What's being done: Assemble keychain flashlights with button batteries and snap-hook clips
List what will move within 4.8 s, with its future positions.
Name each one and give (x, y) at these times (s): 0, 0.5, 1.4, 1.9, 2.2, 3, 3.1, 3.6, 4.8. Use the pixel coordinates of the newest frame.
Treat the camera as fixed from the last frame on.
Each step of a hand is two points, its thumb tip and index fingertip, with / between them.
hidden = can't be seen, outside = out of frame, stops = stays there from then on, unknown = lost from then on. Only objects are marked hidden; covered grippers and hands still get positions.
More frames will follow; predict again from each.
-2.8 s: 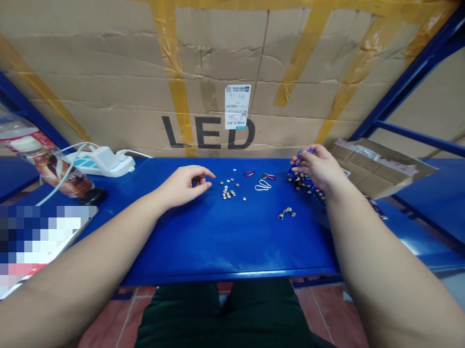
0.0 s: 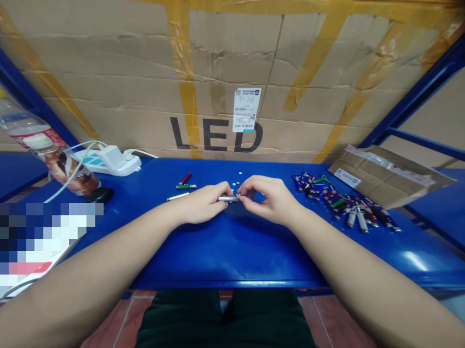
left hand: (226, 203)/(229, 201) (236, 199)/(233, 200) (232, 200)/(232, 200) (229, 199)/(233, 199) (226, 198)/(230, 197) (226, 202)/(227, 200) (226, 202)/(226, 200) (228, 204)/(227, 202) (223, 199)/(224, 197)
right hand: (243, 197)/(243, 200) (242, 191)/(243, 192) (243, 198)/(237, 196) (247, 194)/(242, 191) (246, 202)/(240, 200) (241, 202)/(238, 204) (242, 201)/(238, 204) (238, 195)/(237, 197) (242, 193)/(233, 190)

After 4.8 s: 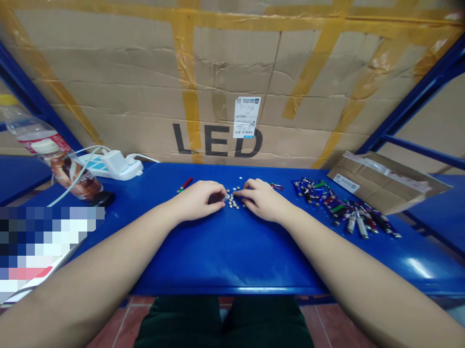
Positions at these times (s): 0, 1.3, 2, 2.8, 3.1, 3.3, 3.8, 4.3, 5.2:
silver flashlight body: (226, 196) (227, 203) (226, 206) (228, 203) (226, 206) (227, 206) stops
silver button battery: hidden (263, 257) (230, 205) hidden hidden hidden hidden hidden hidden
silver button battery: hidden hidden hidden (244, 204) (244, 204) (243, 205) (241, 209) (232, 205) hidden
left hand: (224, 203)/(224, 202) (227, 213)/(227, 209) (228, 215)/(229, 211) (226, 213)/(231, 205) (225, 211)/(229, 209) (225, 211)/(230, 209) (226, 211)/(230, 208) (228, 213)/(231, 209) (228, 212)/(233, 205)
right hand: (243, 198)/(233, 195) (268, 261)/(262, 265) (235, 208)/(229, 210) (256, 202)/(249, 202) (250, 203)/(243, 201) (248, 204)/(242, 206) (245, 210)/(243, 212) (236, 207)/(234, 208) (247, 199)/(244, 200)

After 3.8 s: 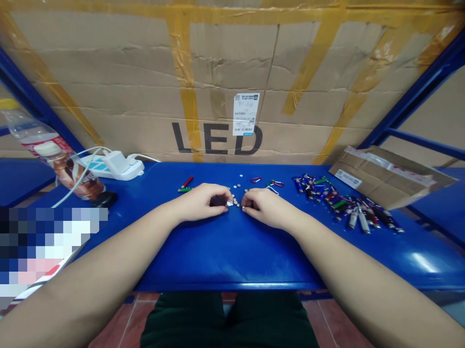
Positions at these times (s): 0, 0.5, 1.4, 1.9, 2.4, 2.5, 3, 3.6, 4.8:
metal flashlight end cap: (295, 218) (295, 218) (295, 218) (295, 218) (295, 218) (294, 216) (261, 199) (239, 200) (242, 198)
silver button battery: (242, 206) (233, 203) hidden hidden hidden hidden hidden hidden hidden
left hand: (227, 209)/(231, 205) (228, 211)/(231, 207) (229, 210)/(234, 203) (226, 205)/(229, 198) (225, 204)/(226, 198) (226, 205)/(226, 197) (231, 205)/(236, 199) (236, 206)/(237, 206) (238, 200)/(243, 203)
right hand: (246, 208)/(243, 209) (236, 204)/(235, 206) (247, 196)/(244, 198) (286, 197)/(283, 198) (298, 222)/(294, 215) (296, 219)/(294, 216) (261, 200)/(261, 200) (242, 203)/(237, 199) (241, 203)/(248, 200)

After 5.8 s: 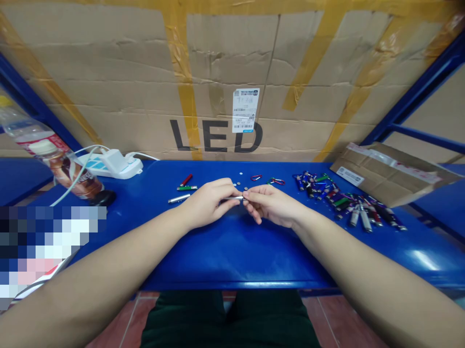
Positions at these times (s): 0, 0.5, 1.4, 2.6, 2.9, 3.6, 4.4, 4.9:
silver flashlight body: (236, 197) (236, 197) (224, 187) (229, 194) (231, 193) (229, 191) (246, 200) (301, 179)
silver snap-hook clip: hidden hidden (271, 188) (240, 184) (242, 183) (243, 186) (263, 182) (300, 161)
metal flashlight end cap: (243, 197) (243, 197) (233, 184) (234, 191) (235, 191) (234, 188) (254, 192) (297, 169)
left hand: (239, 200)/(242, 201) (238, 200)/(242, 201) (226, 185)/(234, 184) (238, 198)/(239, 189) (239, 198)/(241, 190) (237, 192)/(238, 188) (236, 207)/(241, 200) (233, 206)/(239, 202)
right hand: (238, 193)/(244, 203) (239, 195)/(247, 209) (276, 189)/(272, 187) (243, 191)/(245, 181) (242, 190)/(243, 180) (246, 190)/(242, 186) (258, 187)/(257, 183) (292, 162)/(295, 164)

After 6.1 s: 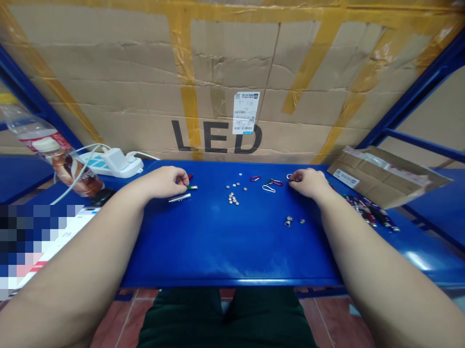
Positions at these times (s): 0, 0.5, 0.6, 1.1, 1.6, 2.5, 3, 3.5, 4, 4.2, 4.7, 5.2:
silver flashlight body: (179, 198) (193, 196) (201, 195) (227, 193) (232, 196) (223, 190) (221, 190) (212, 195) (211, 194) (210, 197) hidden hidden
left hand: (187, 190)/(187, 188) (194, 200)/(198, 197) (203, 198)/(208, 193) (228, 198)/(231, 193) (231, 203)/(232, 199) (223, 196)/(224, 194) (222, 196)/(223, 192) (211, 200)/(219, 200) (211, 200)/(216, 201) (211, 202)/(213, 204) (211, 194)/(219, 196) (212, 196)/(223, 196)
right hand: (290, 181)/(290, 181) (281, 183)/(277, 184) (272, 186)/(267, 185) (250, 198)/(247, 200) (243, 195)/(245, 199) (241, 211)/(236, 210) stops

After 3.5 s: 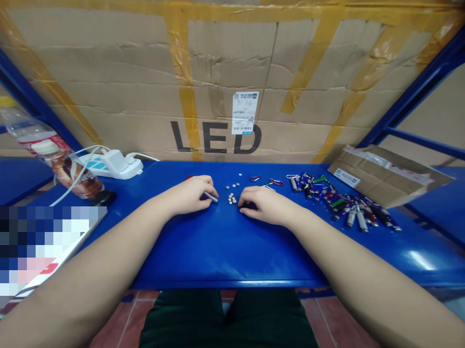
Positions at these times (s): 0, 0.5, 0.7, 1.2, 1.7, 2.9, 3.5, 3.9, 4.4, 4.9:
silver flashlight body: (211, 196) (210, 195) (210, 198) hidden hidden (202, 193) (216, 200) (228, 194) (231, 190) (233, 188)
silver button battery: hidden hidden hidden hidden hidden (239, 205) (233, 199) (238, 192) (238, 189) (238, 188)
left hand: (211, 201)/(219, 201) (210, 201)/(216, 202) (210, 203)/(213, 205) (211, 195)/(219, 197) (212, 197)/(222, 197) (214, 200)/(215, 199) (239, 199)/(229, 201) (236, 197)/(232, 192) (237, 197)/(231, 189) (238, 194)/(230, 187)
right hand: (243, 209)/(240, 210) (242, 210)/(239, 210) (242, 210)/(239, 209) (243, 211)/(239, 209) (243, 210)/(239, 209) (243, 210)/(239, 210) (236, 203)/(233, 199) (239, 194)/(242, 196) stops

